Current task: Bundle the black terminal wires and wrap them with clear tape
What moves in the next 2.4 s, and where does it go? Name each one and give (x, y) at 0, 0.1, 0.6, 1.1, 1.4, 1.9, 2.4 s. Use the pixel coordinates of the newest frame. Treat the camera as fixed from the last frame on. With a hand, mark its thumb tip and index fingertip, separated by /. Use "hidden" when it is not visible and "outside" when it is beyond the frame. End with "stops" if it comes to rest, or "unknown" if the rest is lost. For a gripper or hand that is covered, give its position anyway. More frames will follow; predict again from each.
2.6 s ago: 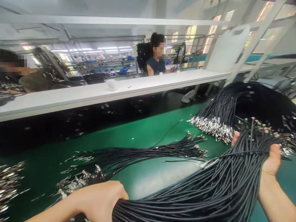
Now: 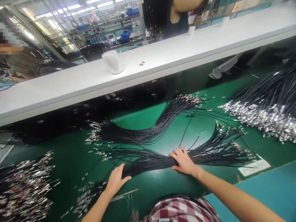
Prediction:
bundle of black terminal wires: (155, 162) (152, 167) (149, 153) (158, 161) (163, 167) (168, 143) (177, 141)
left hand: (129, 176)/(125, 166) (128, 181)/(125, 174) (141, 155)/(140, 147) (171, 169)/(170, 162) (173, 174)/(171, 171) (171, 145)/(170, 139) (208, 163)/(202, 164)
right hand: (170, 169)/(168, 156) (172, 173)/(169, 161) (174, 155)/(177, 150) (205, 180)/(201, 165) (222, 191)/(214, 180) (220, 128)/(215, 122) (243, 180)/(240, 177)

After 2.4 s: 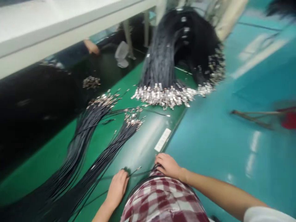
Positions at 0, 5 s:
left hand: (129, 176)/(129, 177) outside
right hand: (158, 167)/(156, 165) outside

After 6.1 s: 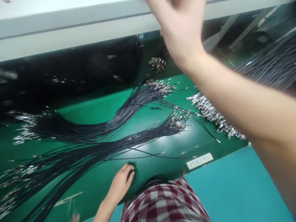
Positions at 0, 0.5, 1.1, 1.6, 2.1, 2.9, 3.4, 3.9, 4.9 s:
bundle of black terminal wires: (103, 130) (103, 130) (103, 130) (103, 130) (103, 130) (103, 130) (107, 127) (108, 121) (102, 129)
small bunch of black terminal wires: hidden (142, 152) (142, 173) (140, 178) (126, 175) (139, 173) (142, 153) (145, 155) (154, 161)
left hand: (133, 171)/(136, 170) (138, 160)/(140, 156) (141, 176)/(144, 177) (127, 169)/(128, 163) (118, 177)/(122, 178) (132, 153)/(133, 150) (135, 108)/(130, 95) (127, 95)/(121, 90) (154, 149)/(156, 148)

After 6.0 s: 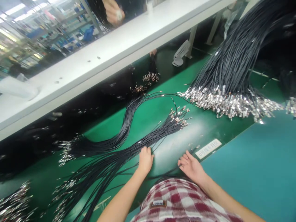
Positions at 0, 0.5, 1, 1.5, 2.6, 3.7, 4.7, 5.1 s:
small bunch of black terminal wires: (153, 178) (158, 178) (159, 172) (162, 176) (161, 176) (161, 175) (162, 175) (164, 174)
left hand: (153, 154)/(152, 149) (166, 175)/(160, 181) (165, 170)/(163, 177) unknown
right hand: (185, 151)/(188, 158) (178, 148)/(175, 148) (180, 152)/(180, 151) (183, 151)/(177, 149) (186, 152)/(186, 156) (188, 152)/(184, 154) (186, 150)/(184, 154) (187, 151)/(184, 151)

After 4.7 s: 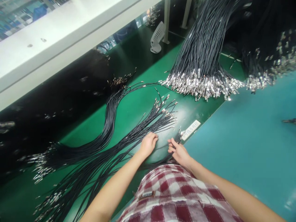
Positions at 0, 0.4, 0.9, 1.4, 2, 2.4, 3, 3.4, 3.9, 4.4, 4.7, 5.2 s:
small bunch of black terminal wires: (150, 165) (152, 164) (152, 166) (152, 164) (154, 164) (151, 165) (155, 161) (152, 161) (152, 161) (154, 162) (153, 160) (157, 160)
left hand: (158, 139)/(158, 141) (154, 137)/(154, 138) (160, 152)/(159, 156) (157, 135)/(157, 136) (164, 148)/(166, 150) (150, 137)/(152, 138) (159, 152)/(159, 152) (161, 161)/(161, 165) (161, 135)/(161, 133) (161, 149)/(161, 151) (163, 140)/(163, 143) (167, 134)/(168, 134)
right hand: (170, 137)/(169, 141) (171, 138)/(169, 138) (172, 137)/(171, 143) (171, 137)/(170, 140) (173, 138)/(172, 148) (174, 137)/(174, 147) (170, 146)/(168, 137) (172, 137)/(173, 145) (174, 138)/(176, 147) (174, 138)/(171, 138) (174, 138)/(173, 144) (175, 137)/(174, 142)

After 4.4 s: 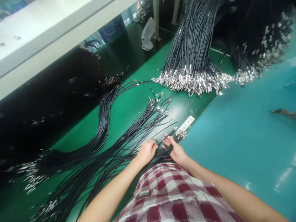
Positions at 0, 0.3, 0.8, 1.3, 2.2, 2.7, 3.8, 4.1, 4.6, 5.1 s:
small bunch of black terminal wires: (150, 161) (150, 159) (153, 158) (151, 158) (149, 156) (151, 159) (152, 156) (152, 155) (150, 155) (152, 152)
left hand: (157, 147)/(157, 149) (158, 138)/(159, 141) (163, 131)/(163, 132) (160, 139)/(161, 140) (149, 127)/(149, 128) (161, 146)/(161, 148) (155, 134)/(156, 133) (156, 133)/(156, 134) (155, 130)/(156, 130) (162, 120)/(163, 121)

